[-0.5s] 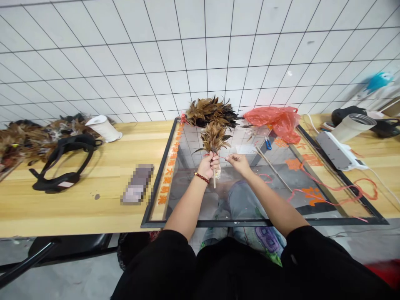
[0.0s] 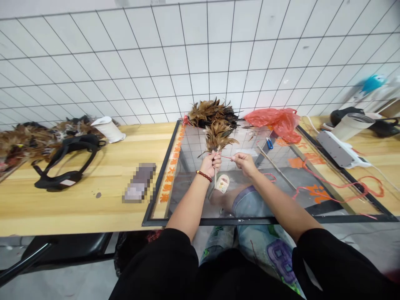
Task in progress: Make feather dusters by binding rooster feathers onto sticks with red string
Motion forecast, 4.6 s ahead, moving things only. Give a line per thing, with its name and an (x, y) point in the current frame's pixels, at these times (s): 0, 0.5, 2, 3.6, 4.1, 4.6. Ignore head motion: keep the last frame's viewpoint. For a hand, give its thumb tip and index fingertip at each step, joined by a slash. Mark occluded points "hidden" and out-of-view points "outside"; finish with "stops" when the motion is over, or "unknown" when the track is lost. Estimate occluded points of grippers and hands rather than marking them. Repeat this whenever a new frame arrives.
feather duster on a wooden stick: (218, 139) (222, 135) (246, 136) (267, 179) (238, 141) (242, 133)
red string: (317, 181) (325, 178) (276, 183) (242, 159) (302, 207) (320, 183)
left hand: (219, 149)/(219, 153) (225, 146)/(221, 154) (233, 154)/(227, 157) (240, 173)/(240, 172) (228, 156)/(227, 158) (234, 151)/(231, 155)
right hand: (231, 157)/(233, 160) (220, 157)/(222, 159) (246, 163)/(241, 165) (243, 154)/(242, 157) (244, 165)/(239, 167) (242, 161)/(241, 166)

